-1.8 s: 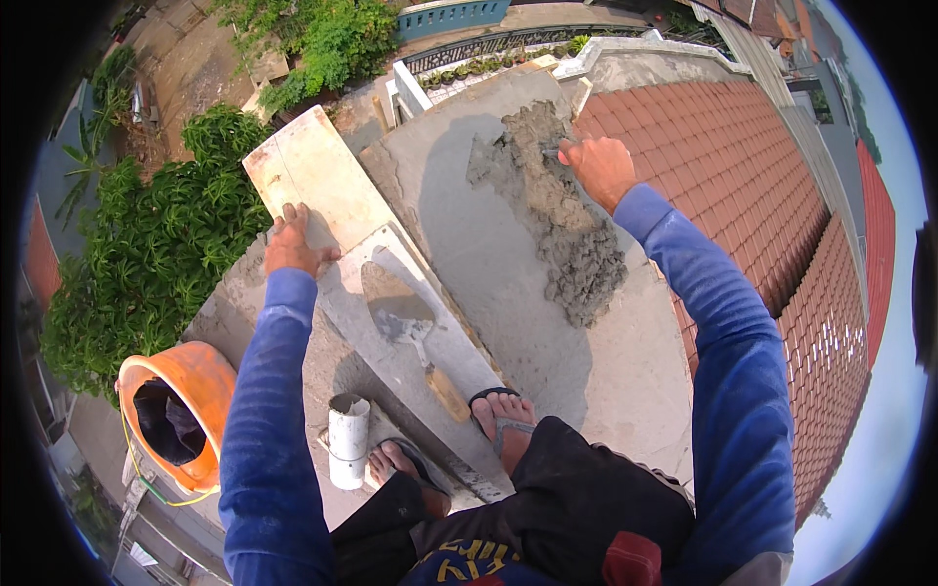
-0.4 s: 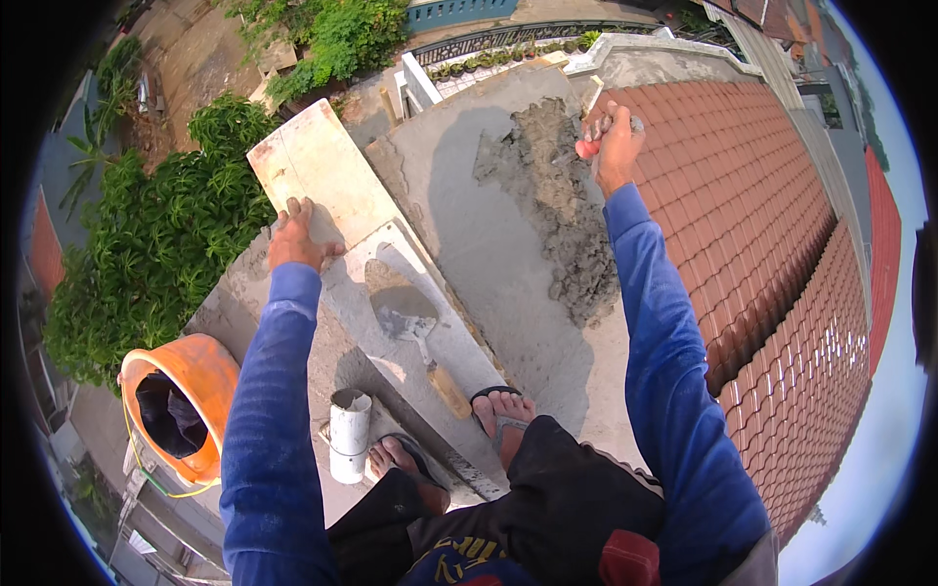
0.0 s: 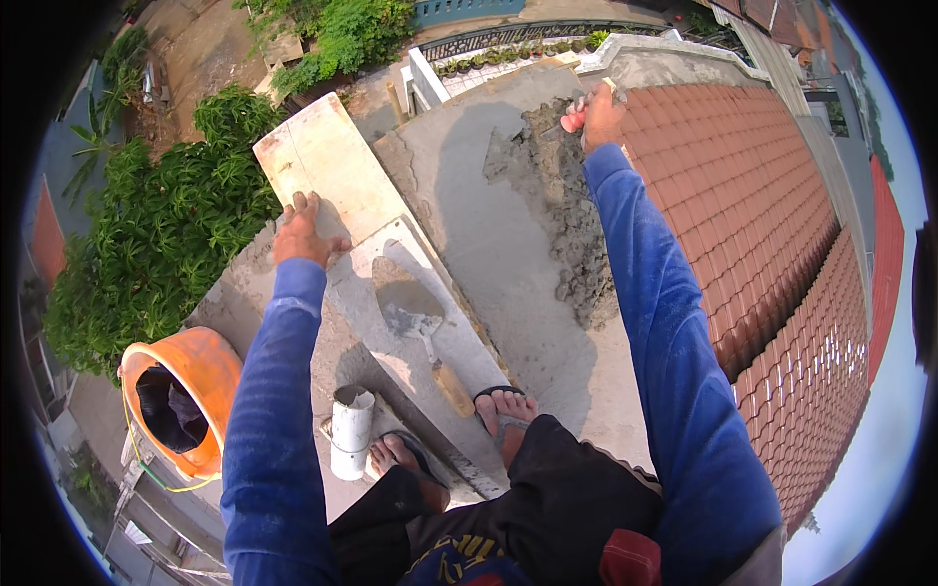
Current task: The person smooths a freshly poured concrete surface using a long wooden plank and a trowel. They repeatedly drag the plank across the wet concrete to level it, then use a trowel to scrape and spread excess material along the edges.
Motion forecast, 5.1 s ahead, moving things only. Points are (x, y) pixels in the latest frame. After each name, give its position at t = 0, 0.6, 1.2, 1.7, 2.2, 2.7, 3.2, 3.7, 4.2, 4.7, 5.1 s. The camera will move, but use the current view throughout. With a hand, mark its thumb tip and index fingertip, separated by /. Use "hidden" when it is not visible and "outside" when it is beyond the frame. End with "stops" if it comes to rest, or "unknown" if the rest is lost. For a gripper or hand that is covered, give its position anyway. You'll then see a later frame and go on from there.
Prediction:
steel chisel with red grip: (577, 117) (567, 119) (627, 138) (618, 153) (613, 224) (480, 356) (382, 332) (387, 318) (381, 298) (381, 304) (378, 305)
long metal pincers with orange bands: hidden hidden hidden hidden hidden hidden (173, 453) (177, 440) (169, 419) (164, 401) (122, 461)
left hand: (342, 250)/(312, 196) (343, 250)/(312, 197) (343, 250)/(311, 195) (342, 249)/(311, 194) (345, 246)/(316, 193) (330, 229)/(311, 199) (337, 406)/(316, 375) (173, 438)/(166, 434) (183, 399)/(181, 395) (166, 412)/(162, 407) (134, 492)/(117, 482)
right hand: (595, 89)/(586, 102) (585, 81)/(580, 102) (661, 108)/(644, 123) (649, 115)/(636, 133) (619, 169)/(614, 189) (442, 336)/(453, 323) (354, 324)/(352, 273) (377, 312)/(355, 289) (387, 339)/(368, 309) (395, 347)/(374, 317) (391, 347)/(370, 318)

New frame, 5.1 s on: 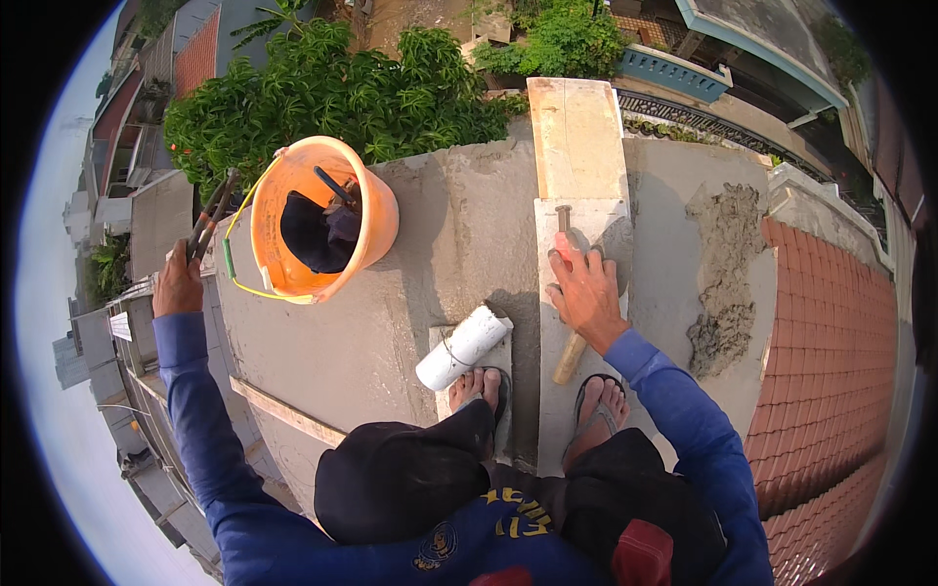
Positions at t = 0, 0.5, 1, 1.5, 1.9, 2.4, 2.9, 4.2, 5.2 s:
long metal pincers with orange bands: (207, 224) (477, 217) (723, 313) (749, 286) (748, 280) (745, 268) (742, 255) (747, 253) hidden
left hand: (192, 257)/(182, 237) (451, 257)/(458, 264) (608, 245)/(596, 206) (590, 206)/(567, 163) stops
right hand: (554, 293)/(556, 259) (543, 278)/(528, 244) (716, 302)/(711, 303) (751, 270)/(747, 268) (746, 254)/(742, 260) (743, 250)/(741, 259) (738, 240)/(734, 243) (736, 243)/(739, 235) (734, 243)/(739, 236)

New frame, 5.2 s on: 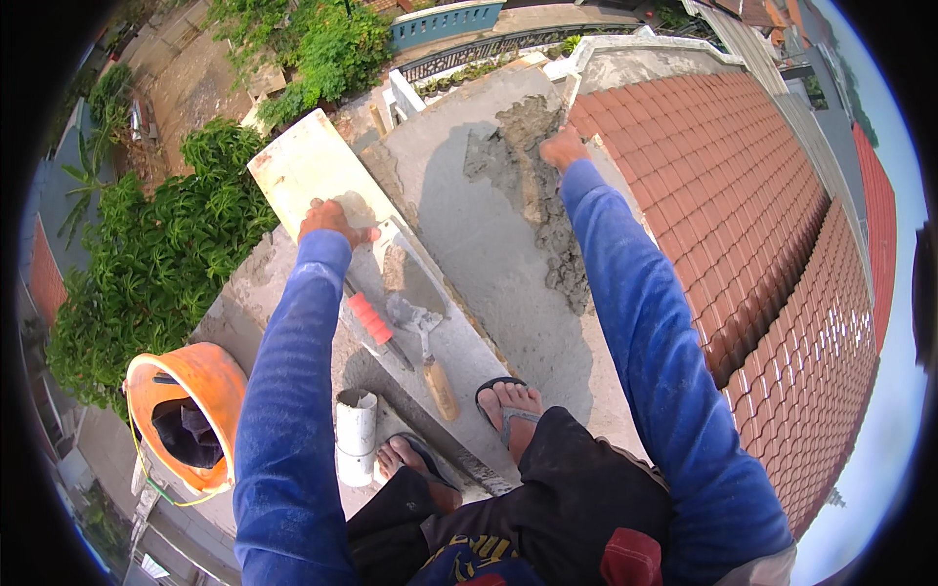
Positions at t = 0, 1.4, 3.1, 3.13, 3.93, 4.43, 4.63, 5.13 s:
long metal pincers with orange bands: hidden (539, 169) (556, 140) (553, 140) (544, 146) (549, 160) (544, 171) (727, 240)
right hand: (553, 155)/(556, 144) (524, 165)/(529, 181) (589, 155)/(576, 138) (584, 148)/(570, 131) (567, 149)/(578, 153) (572, 180)/(579, 168) (576, 184)/(578, 173) (725, 260)/(737, 254)

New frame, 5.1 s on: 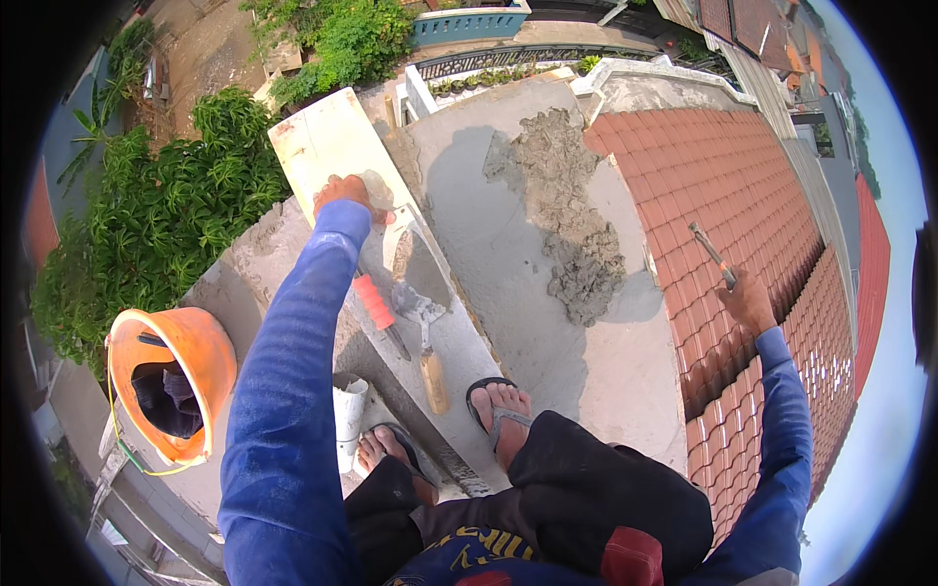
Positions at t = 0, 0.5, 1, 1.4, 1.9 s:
long metal pincers with orange bands: (724, 270) (613, 249) (567, 155) (562, 159) (565, 169)
right hand: (720, 287)/(732, 283) (616, 262)/(617, 247) (584, 161)/(579, 154) (580, 170)/(583, 160) (585, 166)/(591, 169)

